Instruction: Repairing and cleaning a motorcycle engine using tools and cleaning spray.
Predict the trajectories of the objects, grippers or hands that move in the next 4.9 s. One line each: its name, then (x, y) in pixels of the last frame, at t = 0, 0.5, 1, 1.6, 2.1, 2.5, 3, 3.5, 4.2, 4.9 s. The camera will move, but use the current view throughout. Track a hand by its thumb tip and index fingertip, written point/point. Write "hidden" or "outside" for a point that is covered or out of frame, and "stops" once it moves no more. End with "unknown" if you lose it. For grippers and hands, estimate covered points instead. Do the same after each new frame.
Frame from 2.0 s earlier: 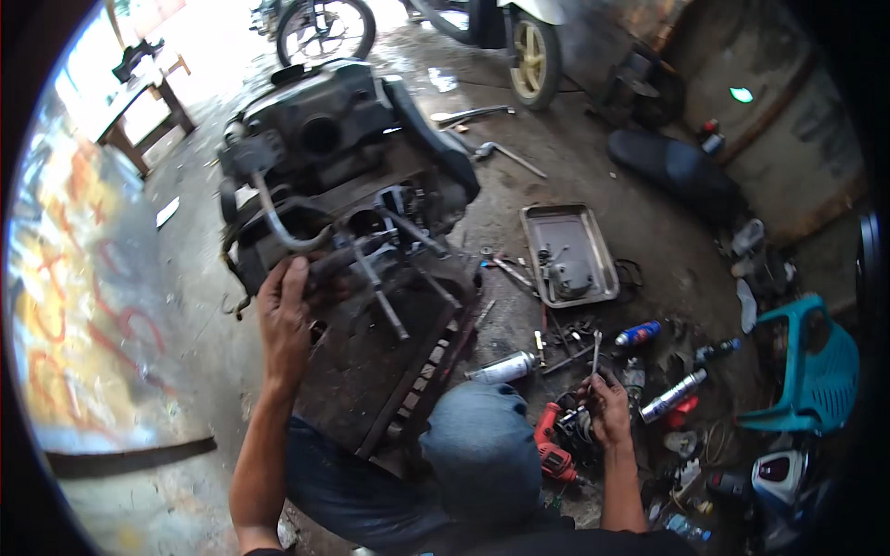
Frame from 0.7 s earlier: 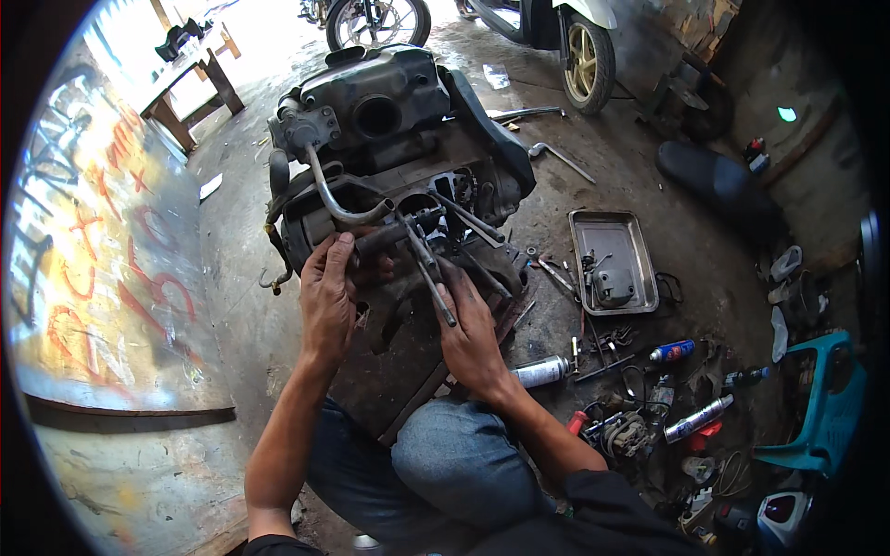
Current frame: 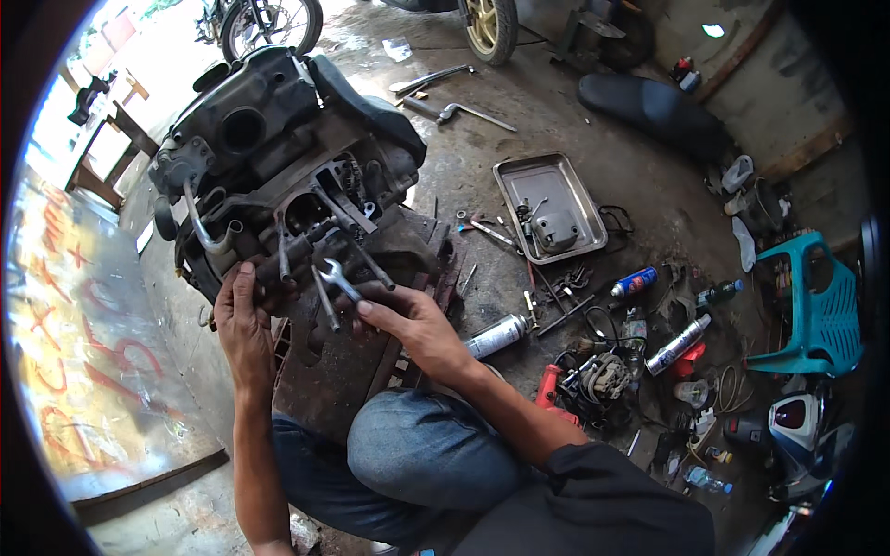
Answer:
silver open-end wrench: (343, 285) (378, 321) (361, 288) (551, 354) (556, 345) (556, 345) (556, 345) (556, 345) hidden hidden
left hand: (241, 269)/(260, 259) (238, 269)/(258, 263) (250, 272)/(269, 266) (239, 297)/(254, 289) (262, 356)/(270, 364) (296, 353)/(292, 358) (316, 381)/(317, 390) outside (287, 481)/(287, 488) (569, 461)/(530, 459)
right hand: (360, 307)/(345, 299) (404, 319)/(376, 312) (382, 303)/(374, 282) (548, 365)/(550, 354) (556, 356)/(563, 317) (521, 399)/(498, 377) (587, 427)/(549, 388) (562, 548)/(563, 508) outside outside

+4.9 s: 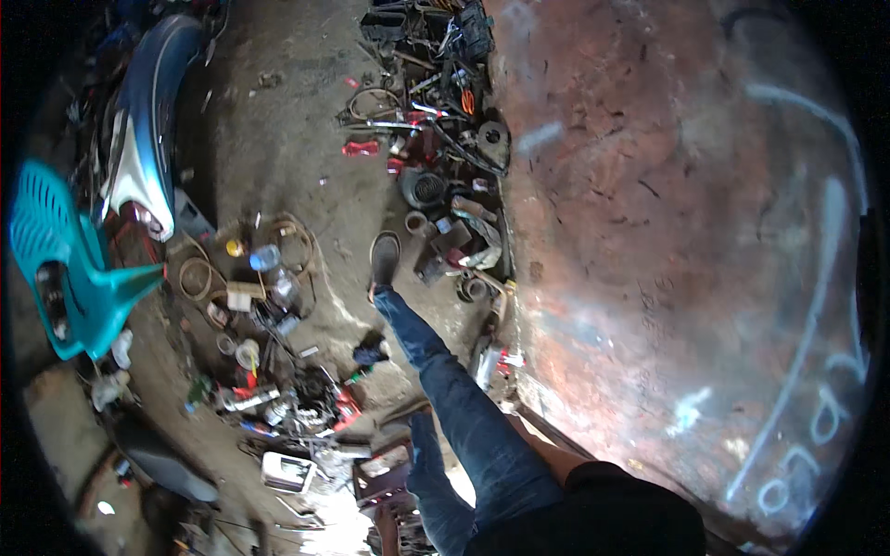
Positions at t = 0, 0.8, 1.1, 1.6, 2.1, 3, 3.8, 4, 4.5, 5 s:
left hand: (383, 504)/(389, 502) (218, 234)/(219, 250) (218, 116)/(199, 131) (228, 24)/(213, 30) (240, 17)/(227, 23) (207, 44)/(203, 46) (278, 47)/(277, 51) (263, 61)/(264, 60) (307, 25)/(303, 32) (317, 20)/(311, 28)
right hand: (468, 410)/(467, 407) (407, 240)/(413, 247) (338, 108)/(344, 120) (387, 69)/(396, 77) (454, 60)/(460, 64) (468, 63)/(469, 69) (453, 37)/(461, 41) (427, 20)/(436, 30) (400, 17)/(417, 20) (425, 2)/(436, 3)

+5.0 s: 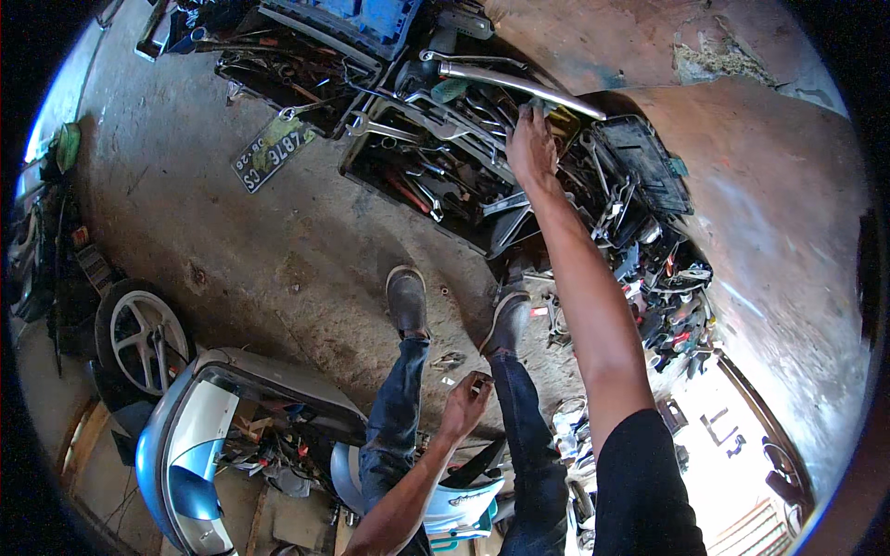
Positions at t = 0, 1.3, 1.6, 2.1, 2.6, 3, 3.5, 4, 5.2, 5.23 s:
left hand: (491, 383)/(488, 382) (477, 368)/(480, 368) (483, 363)/(483, 359) (494, 352)/(491, 350) (482, 350)/(480, 347) (482, 350)/(480, 350) (481, 349)/(482, 348) (481, 344)/(483, 348) (452, 335)/(474, 366) (451, 335)/(472, 367)
right hand: (511, 127)/(524, 109) (467, 182)/(465, 163) (467, 186)/(463, 170) (477, 178)/(488, 175) (488, 202)/(491, 193) (475, 186)/(486, 171) (436, 197)/(449, 194) (424, 192)/(439, 193) (491, 364)/(498, 348) (504, 379)/(510, 362)

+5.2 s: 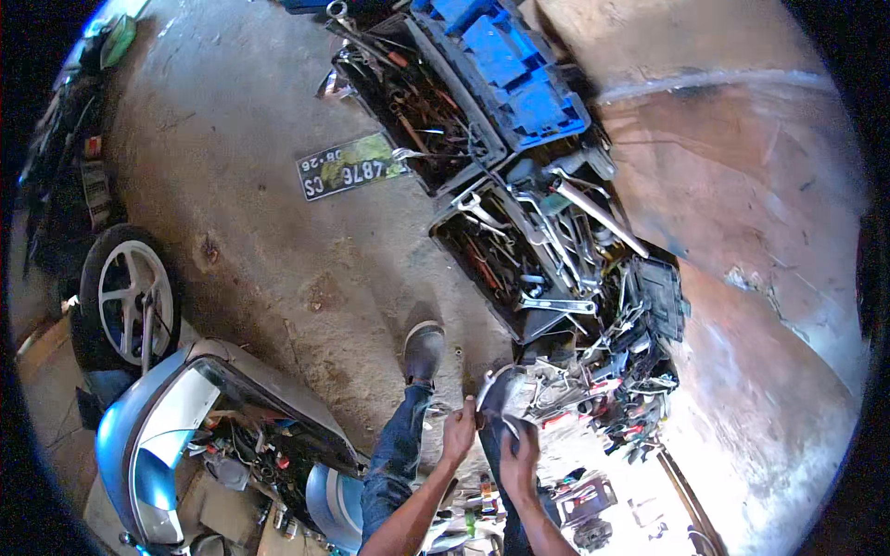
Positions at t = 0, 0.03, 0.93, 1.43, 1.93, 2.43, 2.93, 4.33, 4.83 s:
small silver wrench: (483, 391) (480, 389) (482, 399) (460, 416) (486, 475) (513, 508) hidden (590, 530) (585, 528)
left hand: (469, 398)/(477, 426) (468, 398)/(475, 427) (471, 409)/(471, 427) (457, 419)/(455, 438) (477, 484)/(470, 490) (475, 534)/(477, 524) (534, 543)/(525, 539) (652, 511)/(652, 505) (617, 529)/(615, 527)
right hand: (505, 432)/(512, 420) (511, 445)/(518, 432) (523, 522)/(536, 508) (501, 524)/(516, 513) (494, 527)/(503, 518) (524, 528)/(503, 521) (501, 543)/(495, 536) (590, 532)/(586, 529) (588, 529)/(585, 525)

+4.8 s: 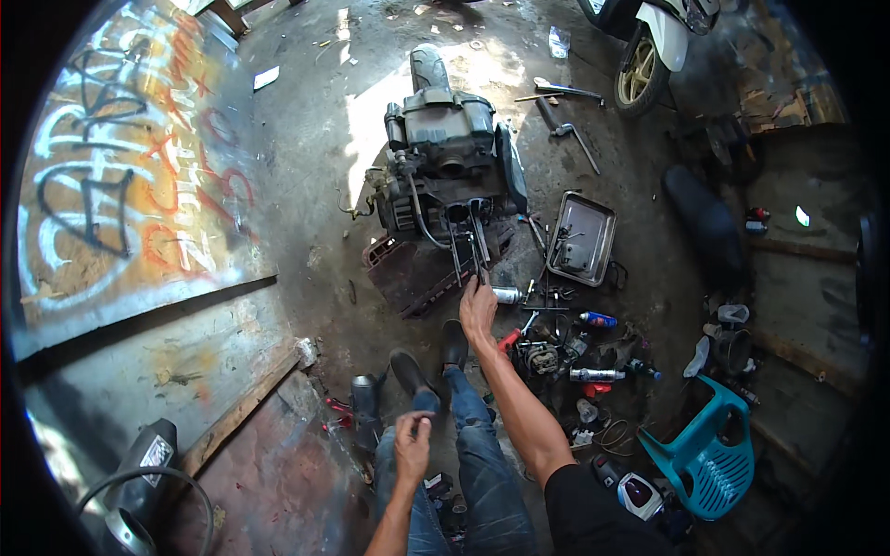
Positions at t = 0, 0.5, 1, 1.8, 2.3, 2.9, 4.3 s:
small silver wrench: (483, 275) (475, 265) (487, 334) hidden hidden hidden outside
left hand: (425, 421)/(427, 416) (382, 423)/(385, 420) (367, 427)/(364, 420) (410, 490)/(403, 485) (437, 552)/(437, 550) outside outside
right hand: (476, 276)/(477, 274) (474, 280)/(479, 269) (485, 354)/(489, 349) (517, 515)/(515, 509) (550, 549)/(549, 542) (596, 535)/(595, 538) outside

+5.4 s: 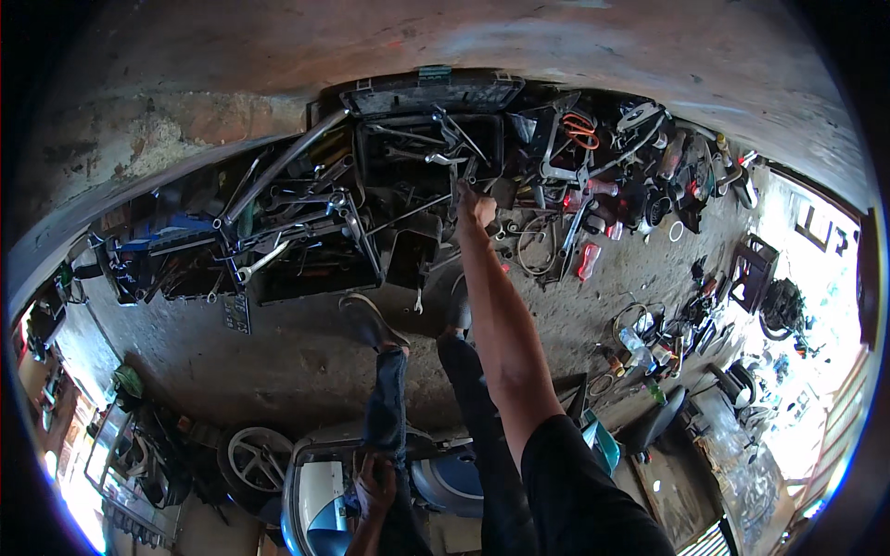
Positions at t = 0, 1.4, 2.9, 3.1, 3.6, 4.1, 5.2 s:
thin dark metal wrench: hidden hidden hidden (354, 270) (375, 268) (366, 269) hidden
left hand: (388, 465)/(377, 452) (446, 378)/(443, 373) (412, 346)/(411, 341) (413, 344)/(411, 338) (409, 341)/(407, 333) (402, 343)/(400, 337) (469, 348)/(462, 342)
right hand: (463, 183)/(474, 200) (362, 278)/(361, 259) (363, 267)/(359, 241) (360, 276)/(344, 253) (401, 287)/(378, 271) (393, 296)/(370, 281) (320, 263)/(321, 226)

